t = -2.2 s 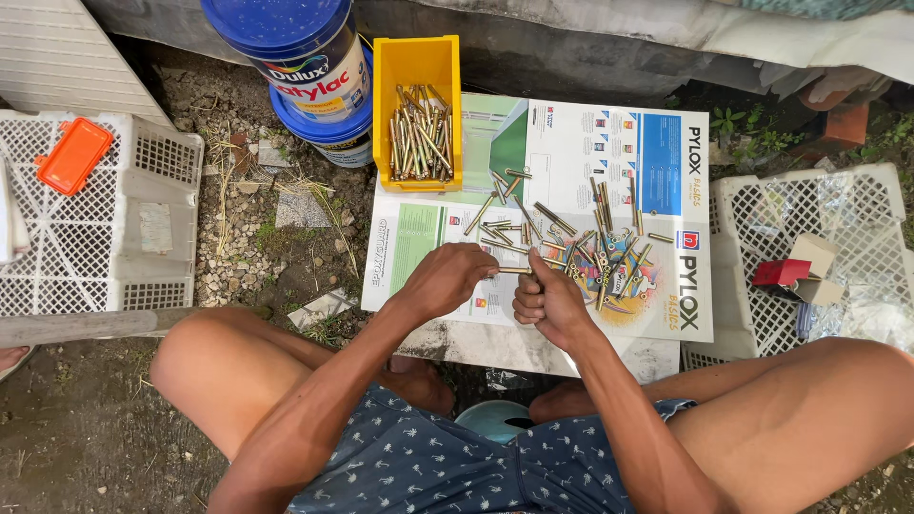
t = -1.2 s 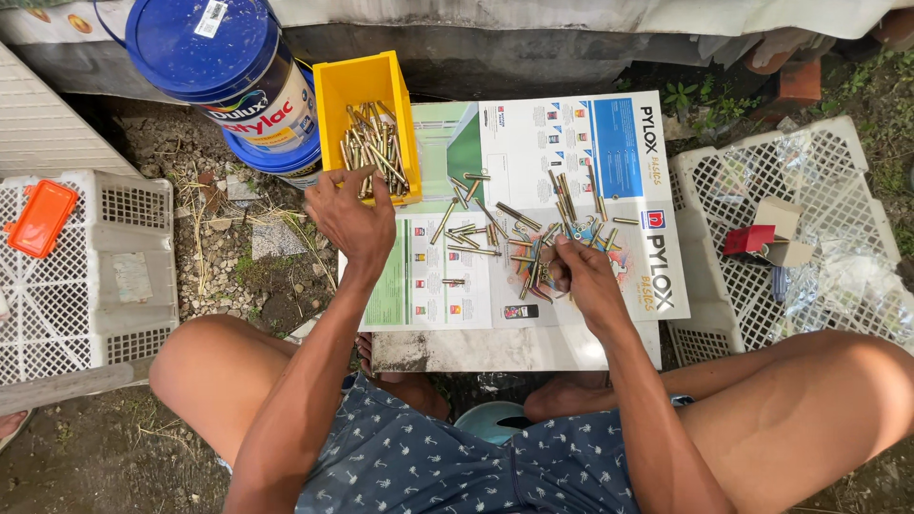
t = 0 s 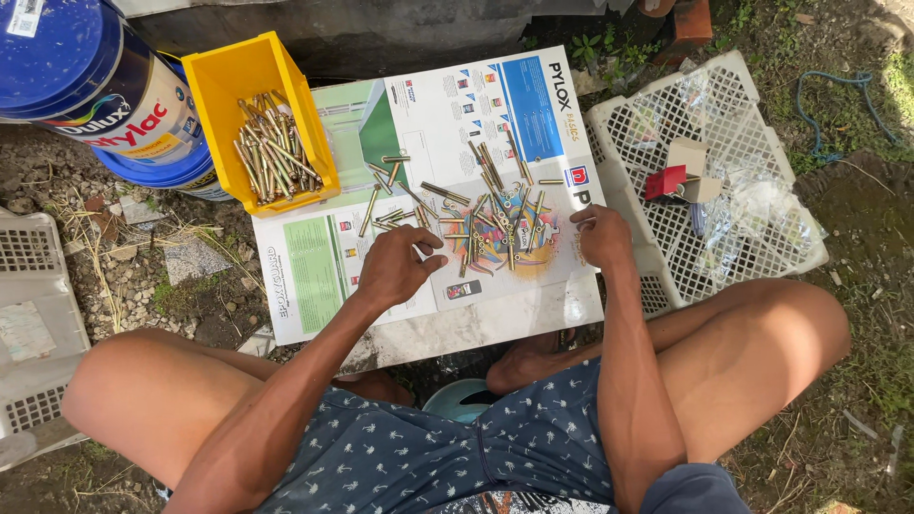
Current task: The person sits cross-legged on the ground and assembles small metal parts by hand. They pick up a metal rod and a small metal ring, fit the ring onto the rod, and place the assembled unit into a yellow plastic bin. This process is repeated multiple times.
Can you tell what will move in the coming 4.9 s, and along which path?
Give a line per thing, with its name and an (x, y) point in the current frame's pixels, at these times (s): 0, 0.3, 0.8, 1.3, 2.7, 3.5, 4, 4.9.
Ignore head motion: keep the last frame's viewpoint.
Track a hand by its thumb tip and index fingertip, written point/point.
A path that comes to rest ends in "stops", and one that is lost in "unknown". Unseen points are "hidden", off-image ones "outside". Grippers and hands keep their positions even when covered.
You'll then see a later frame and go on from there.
left hand: (437, 260)/(439, 245) (438, 261)/(440, 248) (414, 250)/(416, 242) (388, 245)/(391, 235) (383, 244)/(384, 232) (376, 243)/(377, 227) (380, 247)/(379, 230) (399, 239)/(398, 222)
right hand: (590, 227)/(575, 223) (547, 230)/(534, 226) (543, 198)/(537, 189) (519, 198)/(511, 188) (477, 219)/(475, 213) (511, 209)/(512, 197) (493, 233)/(487, 222) (436, 228)/(443, 226)

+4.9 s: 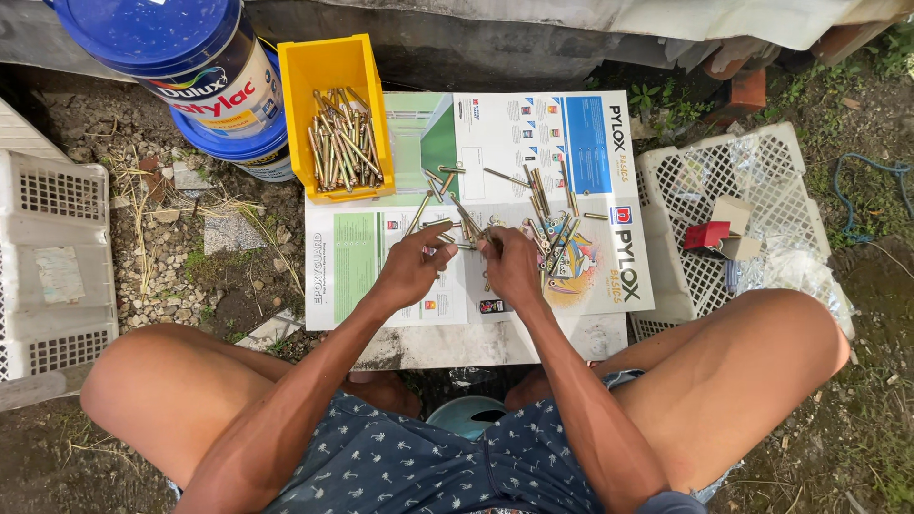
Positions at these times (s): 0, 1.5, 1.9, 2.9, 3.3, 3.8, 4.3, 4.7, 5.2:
long metal bolt rod: (457, 246) (472, 255) (482, 248) (473, 250) (485, 255) (487, 251) stops
left hand: (452, 246)/(451, 229) (465, 230)/(482, 232) (469, 234)/(485, 239) (465, 229)/(484, 248) (478, 253)/(484, 250) (477, 248)/(481, 246) (486, 246)/(488, 247) stops
right hand: (481, 242)/(487, 240) (458, 264)/(454, 259) (510, 224)/(499, 220) (482, 241)/(487, 253) (448, 282)/(462, 287) (561, 250)/(557, 246) (526, 274)/(526, 264) (534, 264)/(526, 256) (517, 267)/(516, 261)

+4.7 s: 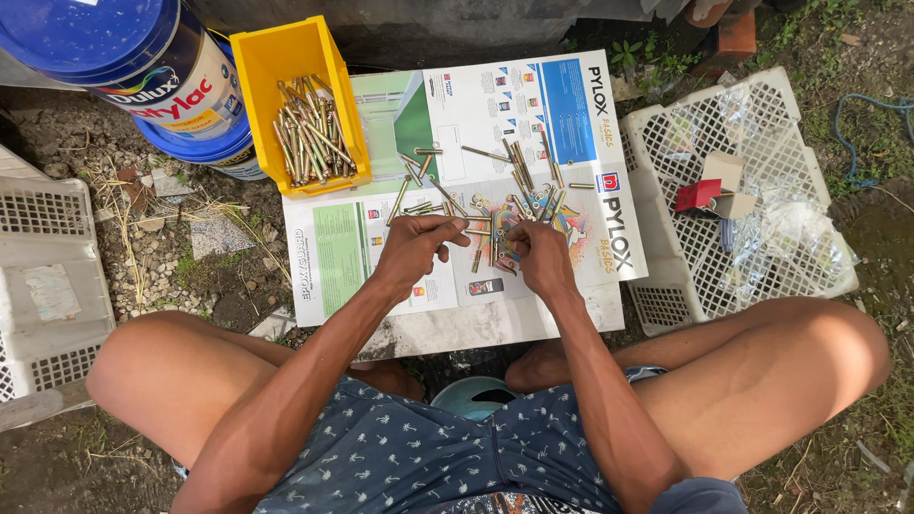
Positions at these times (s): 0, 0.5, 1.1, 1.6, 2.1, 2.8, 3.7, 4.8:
long metal bolt rod: (470, 231) (469, 229) (463, 231) (455, 229) (457, 231) (462, 225) (445, 237) (444, 240)
metal sleeve tube: hidden hidden hidden hidden hidden (478, 227) (442, 239) (440, 241)
left hand: (461, 225)/(464, 223) (463, 223)/(465, 224) (454, 225)/(456, 226) (441, 225)/(444, 226) (444, 225)/(449, 225) (464, 231)/(468, 219) (465, 235)/(467, 223) (461, 239)/(464, 230)
right hand: (520, 242)/(512, 234) (504, 247)/(502, 241) (494, 208)/(493, 203) (482, 208)/(486, 206) (469, 214)/(472, 217) (469, 232)/(463, 235) (472, 225)/(465, 222) (473, 234)/(467, 224)

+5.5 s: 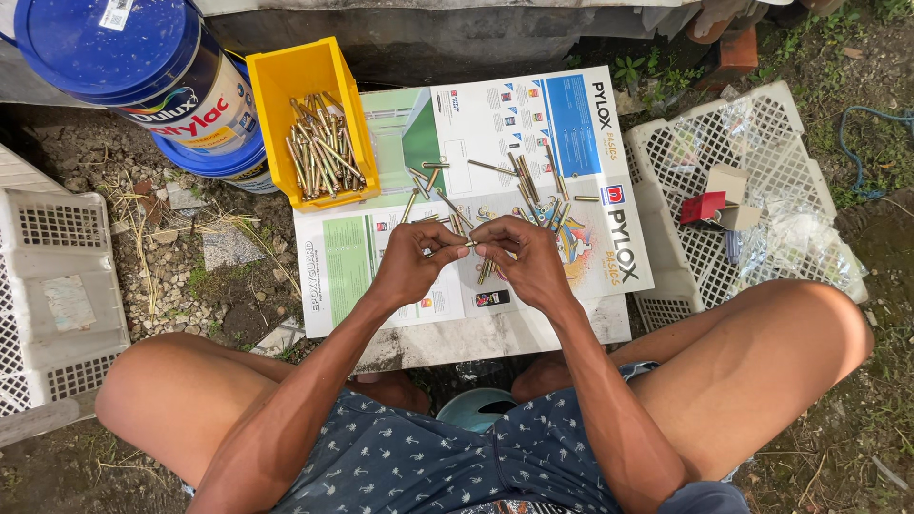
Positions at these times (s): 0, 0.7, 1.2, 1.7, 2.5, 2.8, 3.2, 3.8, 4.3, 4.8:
long metal bolt rod: (453, 248) (453, 247) (452, 248) (453, 248) (450, 254) (452, 251) (455, 254) (463, 256) (483, 239) (490, 231)
metal sleeve tube: (448, 250) (448, 249) (448, 249) (449, 250) (446, 255) (448, 252) (452, 255) (461, 256) (486, 239) (490, 231)
left hand: (466, 248)/(470, 241) (463, 248)/(468, 239) (465, 248)/(468, 238) (465, 249)/(469, 240) (466, 253)/(470, 243) (465, 249)/(469, 240) (468, 256)/(472, 247) (465, 264)/(466, 254) (466, 230)/(474, 240) (462, 211)/(464, 228)
right hand: (477, 247)/(473, 235) (478, 247)/(473, 233) (477, 246)/(474, 233) (478, 249)/(473, 235) (481, 241)/(475, 238) (480, 250)/(474, 240) (483, 237)/(483, 256) (473, 249)/(483, 273) (513, 239)/(512, 244) (515, 242)/(521, 243)

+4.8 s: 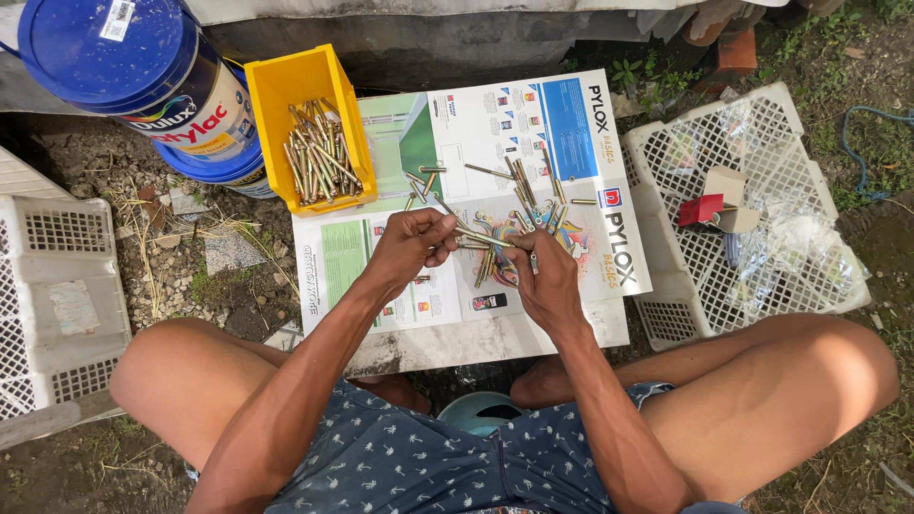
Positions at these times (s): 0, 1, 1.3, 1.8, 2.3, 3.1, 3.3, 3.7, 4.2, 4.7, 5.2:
long metal bolt rod: (483, 237) (480, 233) (479, 239) (481, 235) (483, 246) (330, 182) (324, 180) hidden hidden hidden hidden
metal sleeve tube: (483, 237) (480, 233) (479, 239) (481, 235) (483, 246) (330, 182) (324, 180) hidden hidden hidden hidden
left hand: (455, 217)/(457, 234) (447, 219)/(450, 238) (455, 224)/(455, 247) (457, 239)/(459, 237) (455, 258)/(460, 257) (338, 176)/(333, 175) (326, 179)/(330, 175) (404, 241)/(399, 210) (406, 252)/(400, 214) (435, 228)/(443, 215) (441, 235)/(444, 223)
right hand: (507, 249)/(513, 249) (508, 242)/(514, 263) (521, 232)/(511, 264) (519, 222)/(521, 261) (516, 224)/(523, 260) (524, 226)/(518, 261) (529, 226)/(527, 248) (455, 253)/(436, 222) (508, 223)/(497, 214) (529, 224)/(520, 214) (506, 241)/(508, 234)

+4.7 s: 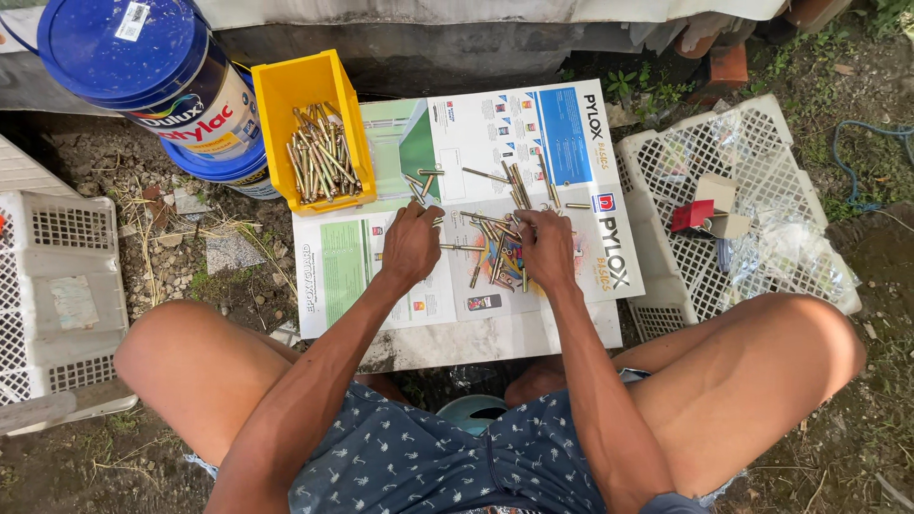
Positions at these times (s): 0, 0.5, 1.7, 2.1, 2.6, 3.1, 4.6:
long metal bolt rod: hidden hidden (496, 237) (500, 234) (484, 225) (463, 223) (487, 225)
metal sleeve tube: hidden hidden (472, 271) (468, 268) (435, 222) (437, 222) (457, 250)
left hand: (431, 227)/(439, 215) (436, 233)/(440, 222) (449, 283)/(464, 263) (460, 273)/(469, 261) (458, 221)/(455, 217) (460, 220)/(457, 215) (476, 247)/(482, 241)
right hand: (523, 225)/(515, 215) (501, 241)/(503, 235) (510, 231)/(509, 225) (522, 220)/(516, 219) (514, 221)/(507, 221) (486, 231)/(476, 236) (500, 211)/(504, 209)

